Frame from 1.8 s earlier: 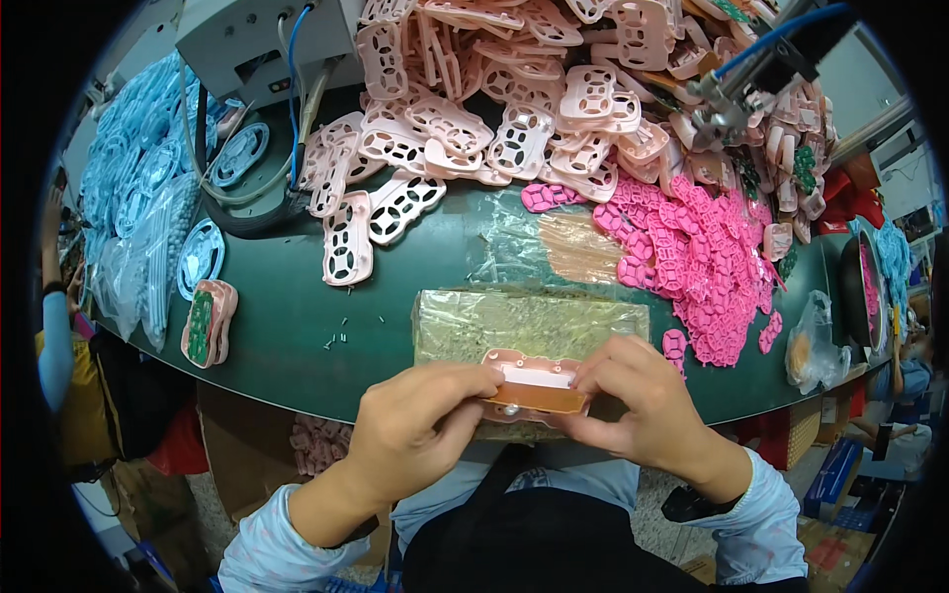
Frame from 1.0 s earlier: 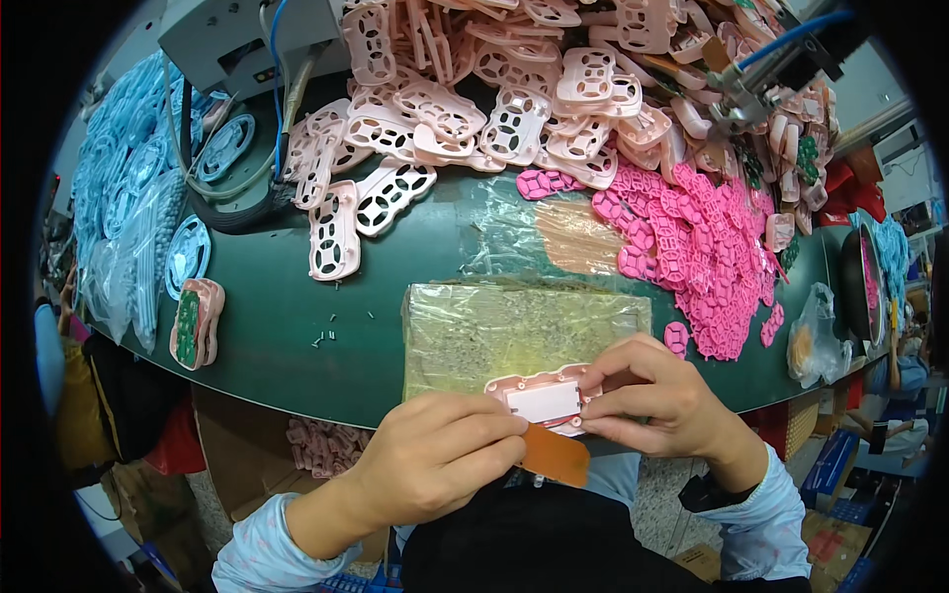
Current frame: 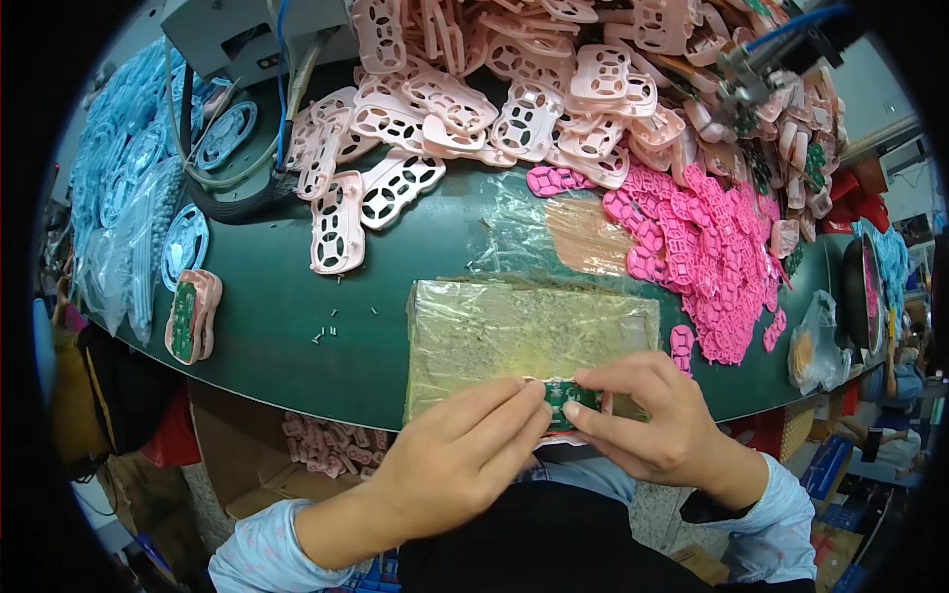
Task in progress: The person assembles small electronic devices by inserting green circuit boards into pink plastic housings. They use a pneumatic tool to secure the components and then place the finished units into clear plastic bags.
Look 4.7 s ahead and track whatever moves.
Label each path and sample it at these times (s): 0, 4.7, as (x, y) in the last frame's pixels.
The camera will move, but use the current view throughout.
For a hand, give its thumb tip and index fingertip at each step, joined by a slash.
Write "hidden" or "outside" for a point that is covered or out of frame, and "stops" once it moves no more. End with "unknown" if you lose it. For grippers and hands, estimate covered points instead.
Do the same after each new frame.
pneumatic screwdriver with blue hose: (778, 59) (803, 448)
left hand: (526, 460)/(544, 412) (558, 448)/(572, 418)

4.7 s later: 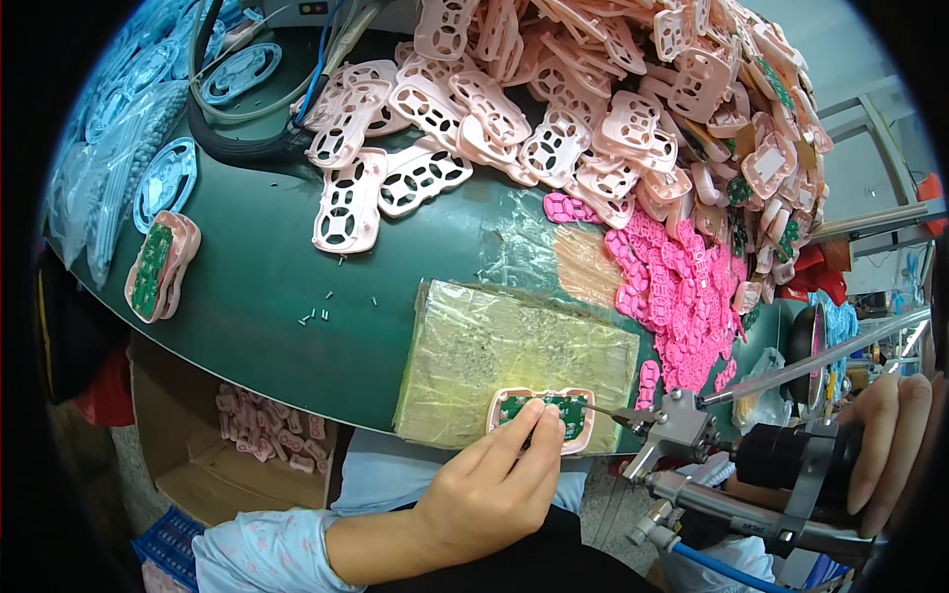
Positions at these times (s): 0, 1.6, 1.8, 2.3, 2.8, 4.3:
pink plastic back housing: (541, 420) (524, 431) (535, 435) stops
pneumatic screwdriver with blue hose: (771, 460) (855, 335) (874, 244) (875, 159) (874, 142) (874, 142)
pink perforated front cover: hidden hidden hidden hidden (428, 137) (573, 338)
bright pink button pad: (571, 209) (571, 209) (571, 209) (571, 209) hidden (610, 356)
left hand: (534, 460)/(549, 432) (513, 436)/(530, 405) (476, 228)/(478, 214) (464, 171)/(455, 118) (429, 132)/(412, 130) (591, 374)/(578, 275)

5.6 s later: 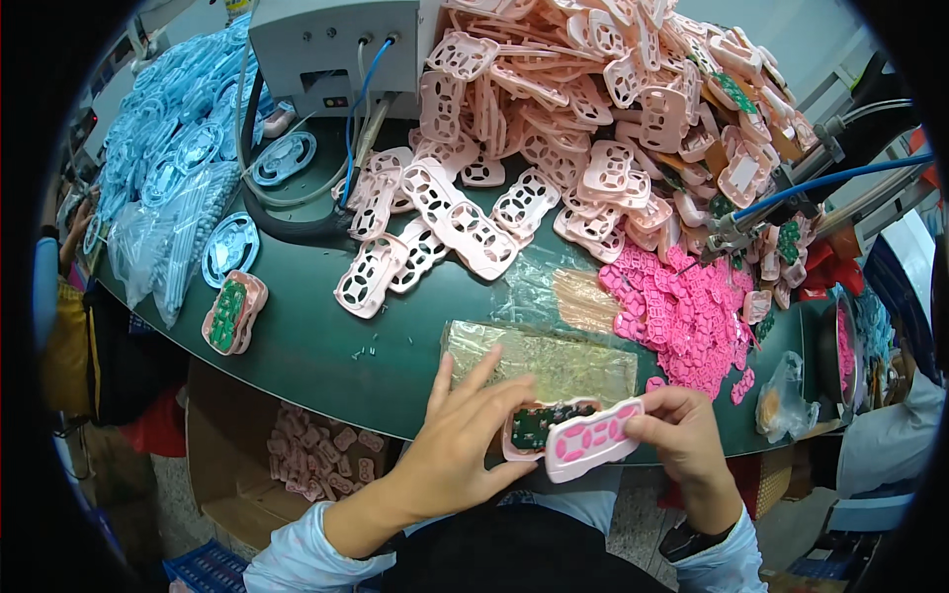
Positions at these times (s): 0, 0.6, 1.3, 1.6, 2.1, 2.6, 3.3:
pink plastic back housing: (546, 428) (574, 417) (568, 444) (574, 448) (554, 454) (560, 420) (546, 386)
pink perforated front cover: (595, 439) (583, 442) (571, 464) (576, 466) (556, 437) (562, 407) (544, 405)
bright pink button pad: (595, 437) (585, 439) (571, 433) (565, 430) (554, 425) (560, 399) hidden
left hand: (525, 469)/(530, 397) (558, 482)/(553, 413) (531, 481)/(542, 429) (542, 483)/(551, 432) (529, 426)/(538, 405) (541, 440)/(554, 399) (535, 390)/(548, 351)
right hand: (628, 421)/(624, 411) (619, 426)/(616, 411) (608, 472)/(597, 419) (622, 468)/(596, 421) (587, 473)/(587, 439) (565, 434)/(575, 401) (799, 243)/(807, 220)

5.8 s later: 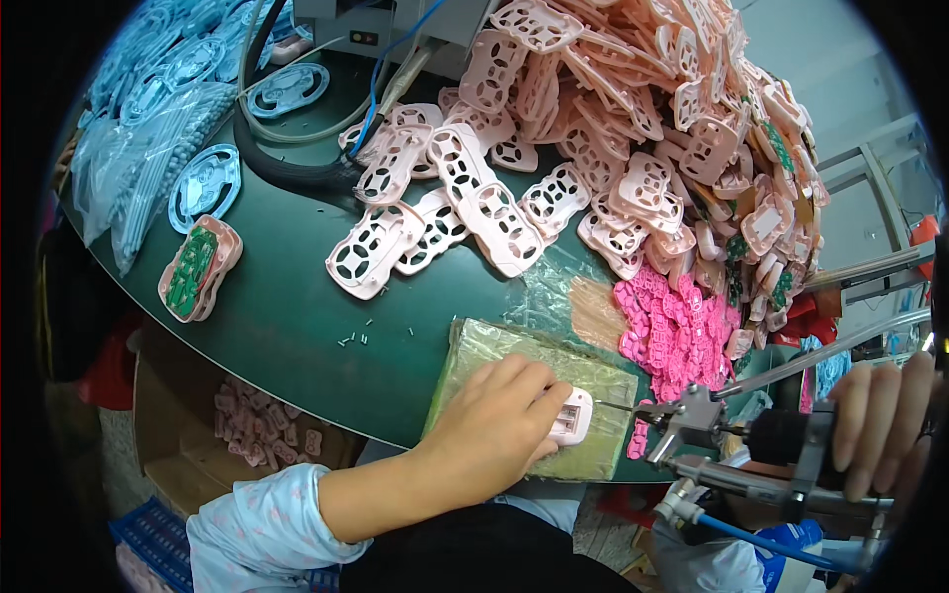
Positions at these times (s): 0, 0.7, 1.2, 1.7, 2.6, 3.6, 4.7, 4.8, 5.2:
pink plastic back housing: (552, 412) (527, 409) (537, 408) (546, 403) (551, 431) hidden hidden hidden hidden
pneumatic screwdriver with blue hose: (778, 440) (827, 443) (708, 392) (761, 520) (855, 282) (805, 185) stops
pink plastic back housing: hidden hidden hidden hidden hidden (724, 337) (615, 445) stops
left hand: (550, 448)/(567, 391) (565, 482)/(576, 429) (579, 478)/(583, 440) (578, 459)/(588, 403) (521, 480)/(555, 426) (286, 507)/(285, 476) (579, 481)/(593, 429) (580, 482)/(592, 433) (582, 474)/(590, 434)

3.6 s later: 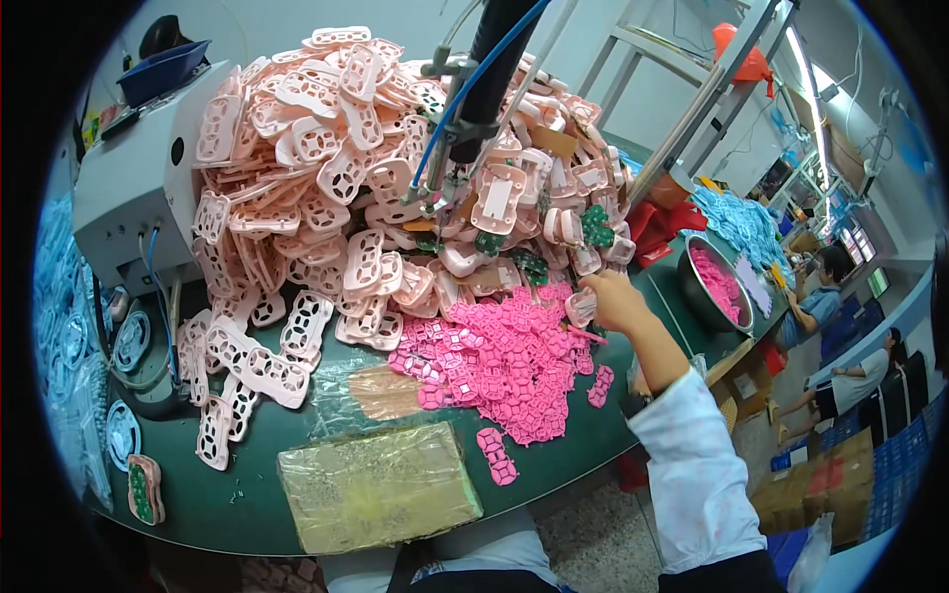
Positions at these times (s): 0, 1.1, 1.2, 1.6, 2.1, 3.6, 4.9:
pink plastic back housing: (583, 305) (390, 500) (388, 500) (381, 503) (356, 479) (370, 522) (364, 518)
green circuit board with orange back: hidden hidden hidden hidden (397, 510) (381, 561) (369, 527)
left hand: outside (389, 536)/(372, 494) (390, 536)/(370, 498) (388, 530)/(360, 500) (350, 514)/(320, 483) (360, 568)/(356, 559) (338, 545)/(339, 529)
right hand: (599, 307)/(585, 287) (396, 509)/(363, 484) (394, 505)/(364, 484) (389, 519)/(356, 485) (391, 541)/(366, 491) (421, 530)/(409, 520) (409, 526)/(406, 514)

